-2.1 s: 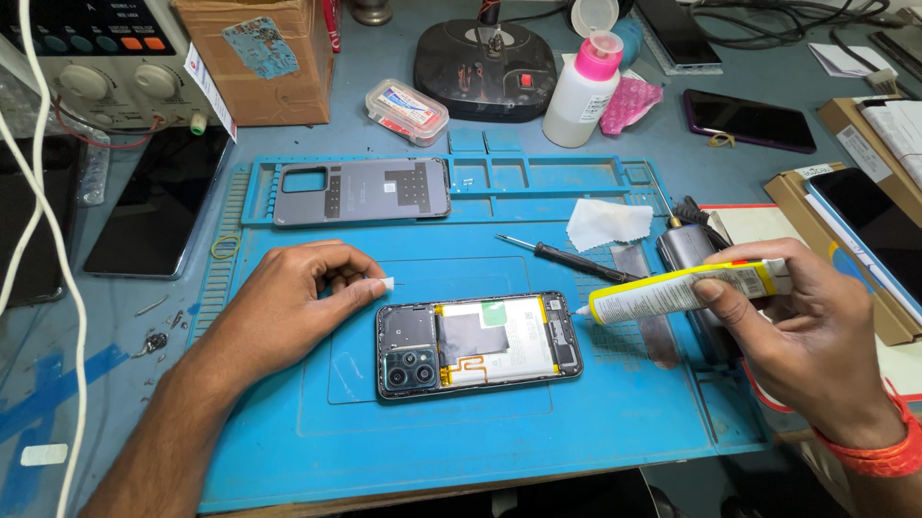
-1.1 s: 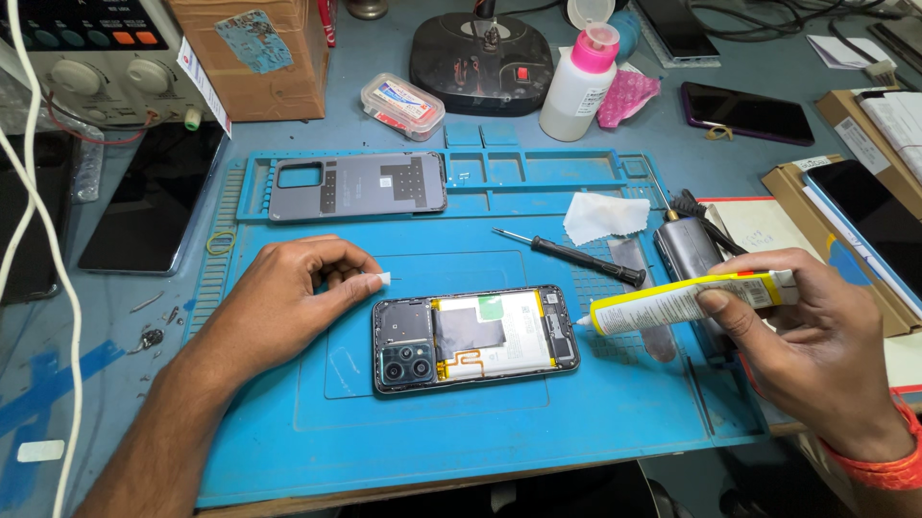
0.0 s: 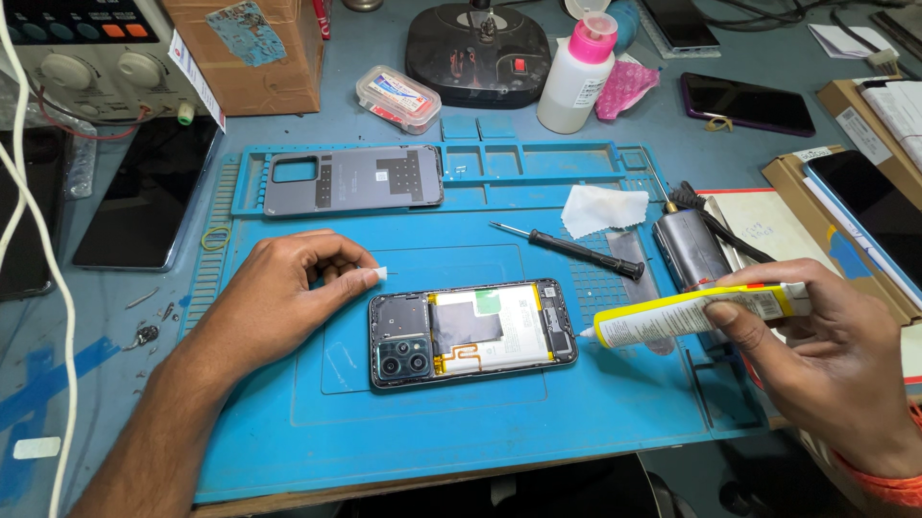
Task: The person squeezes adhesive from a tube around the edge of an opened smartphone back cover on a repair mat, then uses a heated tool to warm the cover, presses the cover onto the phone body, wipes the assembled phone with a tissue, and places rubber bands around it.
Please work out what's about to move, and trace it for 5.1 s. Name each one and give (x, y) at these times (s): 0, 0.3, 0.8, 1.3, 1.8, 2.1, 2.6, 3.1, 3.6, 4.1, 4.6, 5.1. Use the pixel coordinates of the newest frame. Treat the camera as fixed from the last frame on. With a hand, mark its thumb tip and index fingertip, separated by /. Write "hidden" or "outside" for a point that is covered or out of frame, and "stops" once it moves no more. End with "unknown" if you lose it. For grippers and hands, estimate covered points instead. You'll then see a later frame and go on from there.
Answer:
yellow and white adhesive tube: (694, 312) (698, 319) (700, 326) (701, 333) (695, 338) (691, 336) (682, 337) (669, 338) (660, 338) (651, 339) (642, 339) (634, 338)
right hand: (722, 314)/(732, 281) (725, 321)/(733, 288) (727, 330)/(735, 297) (731, 336)/(738, 303) (721, 342)/(727, 308) (716, 340)/(723, 306) (709, 340)/(716, 307) (692, 339)/(699, 306) (684, 340)/(692, 308) (674, 339)/(678, 308) (667, 339)/(671, 307) (657, 337)/(662, 305)

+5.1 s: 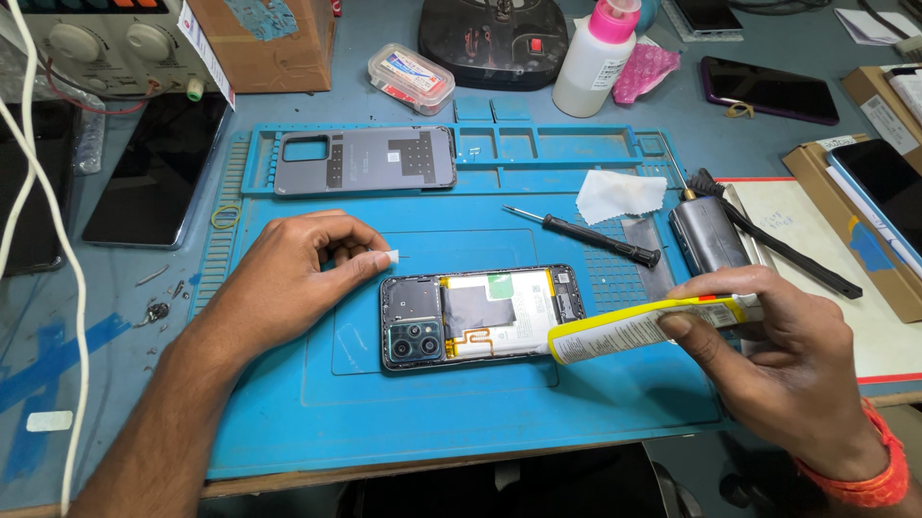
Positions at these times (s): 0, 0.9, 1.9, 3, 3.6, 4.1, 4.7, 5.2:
yellow and white adhesive tube: (651, 325) (635, 325) (613, 327) (593, 326) (582, 327) (569, 329) (548, 327) (554, 331)
right hand: (675, 325)/(681, 292) (658, 326)/(662, 293) (635, 326)/(642, 293) (616, 326)/(619, 292) (605, 327)/(607, 295) (589, 327)/(594, 296) (567, 327)/(573, 294) (575, 327)/(581, 297)

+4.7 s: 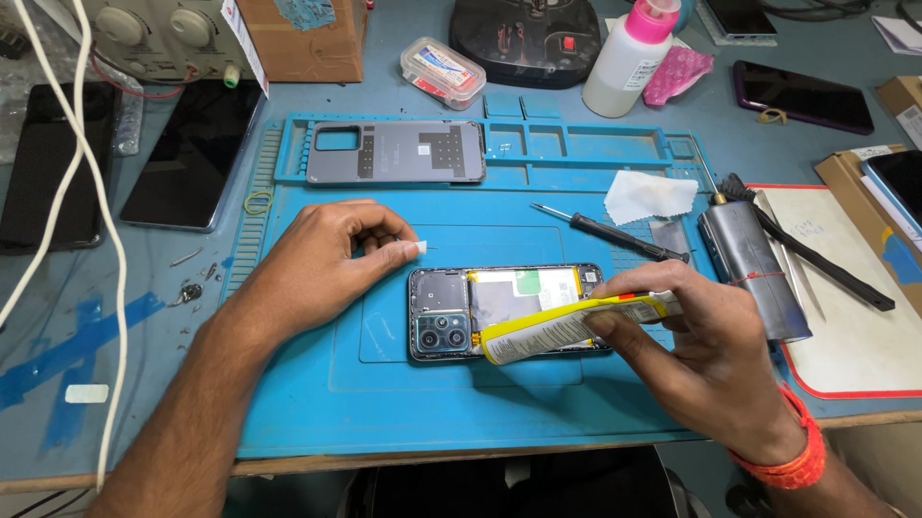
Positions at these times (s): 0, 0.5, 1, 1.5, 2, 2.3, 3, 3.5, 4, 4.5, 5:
yellow and white adhesive tube: (579, 324) (585, 328) (611, 326) (641, 327) (691, 289) (706, 275) (689, 284) (692, 285) (691, 287) (693, 289) (689, 296)
small white tube cap with pin: (421, 246) (421, 246) (419, 245) (417, 238) (504, 260) (552, 322) (558, 318) (557, 318) (557, 323) (552, 326) (543, 339)
left hand: (416, 257)/(409, 250) (416, 257)/(409, 248) (416, 255)/(409, 248) (414, 247)/(410, 240) (488, 273)/(488, 263) (540, 338)/(548, 330) (546, 319)/(554, 325) (544, 321)/(551, 323) (542, 326)/(553, 329) (548, 330)/(545, 336) (581, 357)/(561, 333)
right hand: (599, 324)/(606, 292) (607, 325)/(615, 296) (635, 325)/(640, 293) (665, 330)/(670, 297) (745, 282)/(738, 256) (782, 260)/(749, 247) (759, 271)/(721, 260) (761, 273)/(724, 258) (760, 275)/(724, 260) (762, 275)/(727, 258) (757, 284)/(737, 264)

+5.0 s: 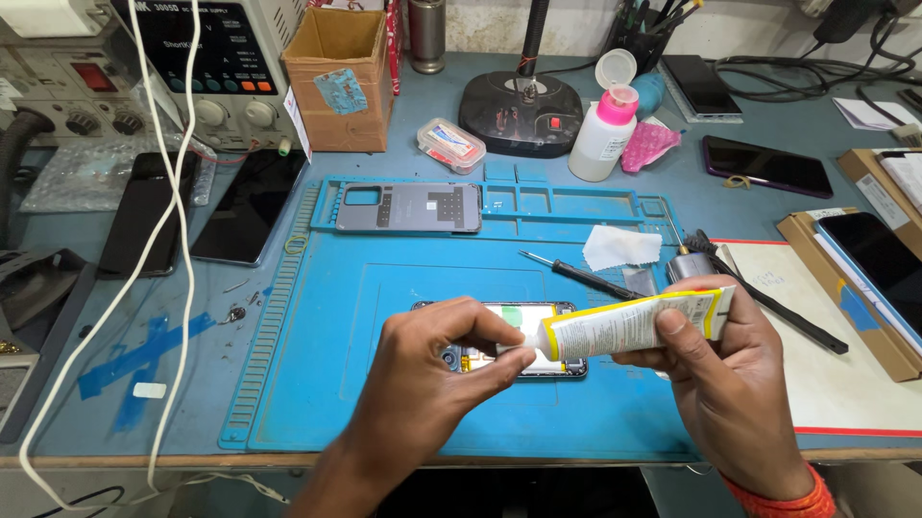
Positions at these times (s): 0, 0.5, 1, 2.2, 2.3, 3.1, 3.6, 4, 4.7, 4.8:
yellow and white adhesive tube: (631, 324) (630, 325) (628, 324) (667, 199) (661, 192) (651, 214) stops
small white tube cap with pin: (506, 350) (507, 342) (508, 334) (581, 179) (593, 176) stops
grey phone back cover: (408, 207) (408, 207) (408, 207) (408, 207) (408, 207) (458, 211) (474, 237) (468, 210) (511, 376) (514, 380)
grey electric tool with thin metal rod: (693, 268) (693, 268) (693, 268) (693, 268) (693, 268) (693, 268) (693, 268) (693, 268) (768, 344) (786, 357)
left hand: (528, 360)/(516, 342) (540, 352)/(534, 325) (526, 347)/(514, 319) (419, 257)/(416, 194) (401, 252)/(396, 169) (373, 223)/(416, 198) (389, 229)/(428, 179) (488, 244)/(477, 211) (507, 384)/(509, 350) (510, 386)/(512, 349)
right hand: (678, 313)/(668, 298) (674, 317)/(669, 300) (670, 316)/(668, 297) (702, 201)/(682, 186) (687, 196)/(671, 176) (587, 235)/(562, 210) (582, 255)/(562, 237) (586, 254)/(575, 244) (752, 289)/(711, 278) (773, 306)/(718, 288)

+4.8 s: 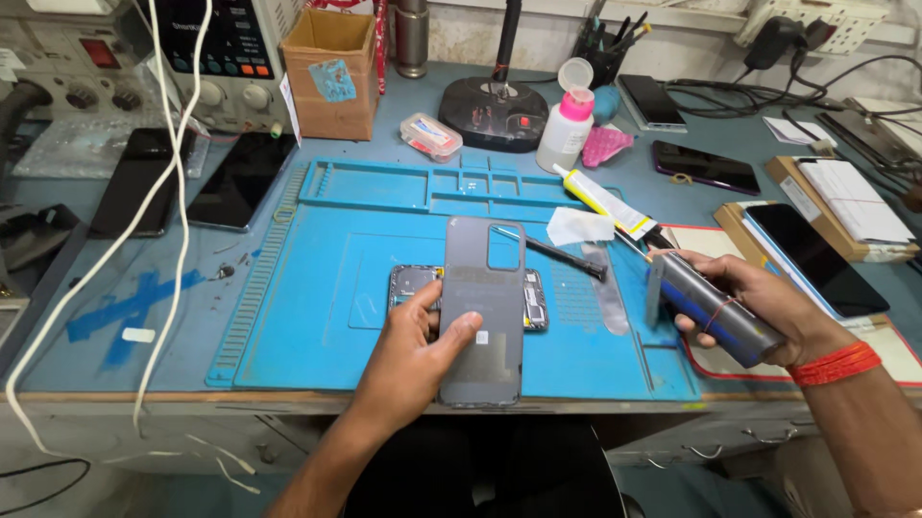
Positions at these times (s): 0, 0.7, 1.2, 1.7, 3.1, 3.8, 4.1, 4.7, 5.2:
grey phone back cover: (483, 311) (496, 317) (519, 351) (544, 347) (543, 348) (543, 348) (540, 344) (516, 322) (531, 323)
grey electric tool with thin metal rod: (715, 309) (750, 338) (705, 454) (638, 509) (637, 505) (645, 500) (636, 505) (641, 491) (643, 494)
left hand: (479, 317)/(481, 293) (491, 320)/(493, 294) (509, 346)/(499, 314) (531, 342)/(518, 305) (527, 343)/(519, 306) (525, 343)/(518, 305) (524, 338)/(516, 301) (512, 314)/(493, 281) (523, 319)/(506, 288)
right hand: (704, 267)/(661, 257) (709, 298)/(730, 268) (649, 416)/(647, 380) outside/(611, 455) outside/(621, 465) outside/(626, 465) outside/(610, 455) (614, 504)/(617, 448) (627, 512)/(626, 453)

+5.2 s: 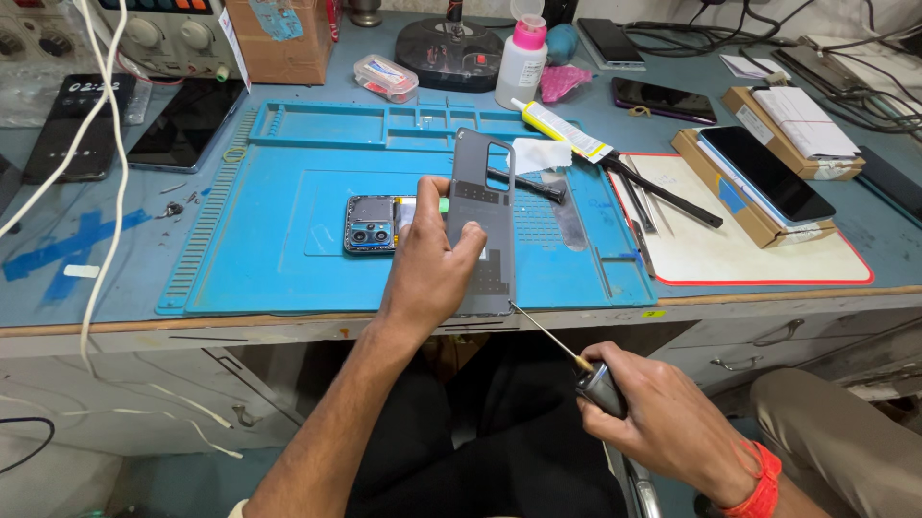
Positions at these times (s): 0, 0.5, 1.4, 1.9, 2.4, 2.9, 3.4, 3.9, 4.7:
grey phone back cover: (481, 223) (480, 224) (450, 212) (438, 197) (428, 191) (427, 188) (419, 178) (417, 169) (405, 158)
grey electric tool with thin metal rod: (604, 391) (602, 396) (582, 392) (575, 384) (563, 385) (562, 383) (559, 374) (549, 374) (550, 384)
left hand: (475, 223)/(458, 196) (473, 225)/(457, 203) (440, 202)/(431, 176) (424, 190)/(444, 166) (413, 193)/(432, 164) (416, 190)/(430, 163) (426, 189)/(443, 157) (413, 196)/(450, 162) (439, 225)/(427, 151)
right hand: (586, 405)/(585, 354) (586, 407)/(584, 364) (561, 403)/(562, 364) (549, 396)/(552, 357) (540, 400)/(538, 360) (538, 399)/(538, 363) (533, 386)/(535, 351) (524, 391)/(524, 353) (528, 406)/(523, 368)

